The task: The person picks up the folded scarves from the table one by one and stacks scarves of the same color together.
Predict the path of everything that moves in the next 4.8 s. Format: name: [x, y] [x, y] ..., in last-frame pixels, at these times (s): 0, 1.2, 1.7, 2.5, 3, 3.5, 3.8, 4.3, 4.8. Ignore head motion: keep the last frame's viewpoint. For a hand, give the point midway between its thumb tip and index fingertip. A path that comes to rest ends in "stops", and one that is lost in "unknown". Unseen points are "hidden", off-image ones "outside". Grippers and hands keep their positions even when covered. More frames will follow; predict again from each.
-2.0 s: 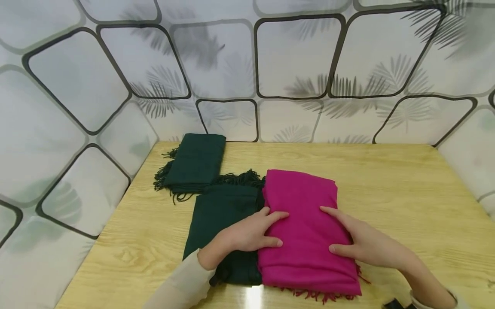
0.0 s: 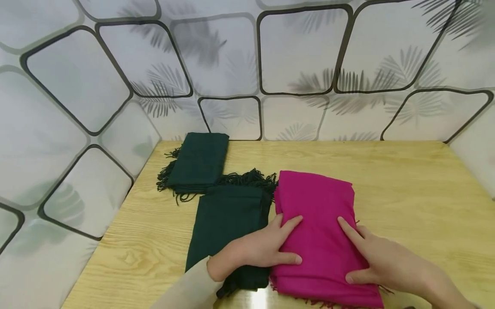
left hand: [302, 236] [301, 238] [301, 240] [247, 193] [193, 158] [175, 147] [184, 144] [200, 145] [198, 139]

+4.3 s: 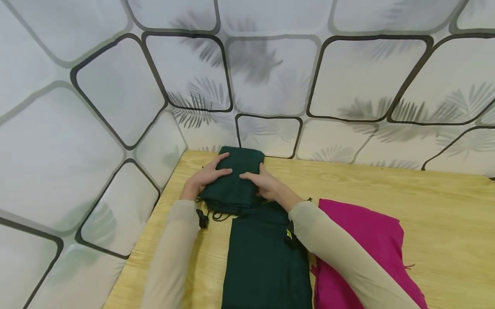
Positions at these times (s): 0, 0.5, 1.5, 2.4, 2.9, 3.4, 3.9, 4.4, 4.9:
folded dark green scarf: [234, 179] [232, 173] [249, 189] [264, 236] [264, 255] [265, 257] [268, 259] [271, 258] [280, 255]
left hand: [231, 160] [231, 154] [249, 170] [261, 219] [256, 239] [256, 243] [259, 259] [263, 256] [271, 254]
right hand: [252, 167] [250, 158] [266, 175] [275, 226] [277, 256] [283, 262] [295, 280] [304, 299] [314, 300]

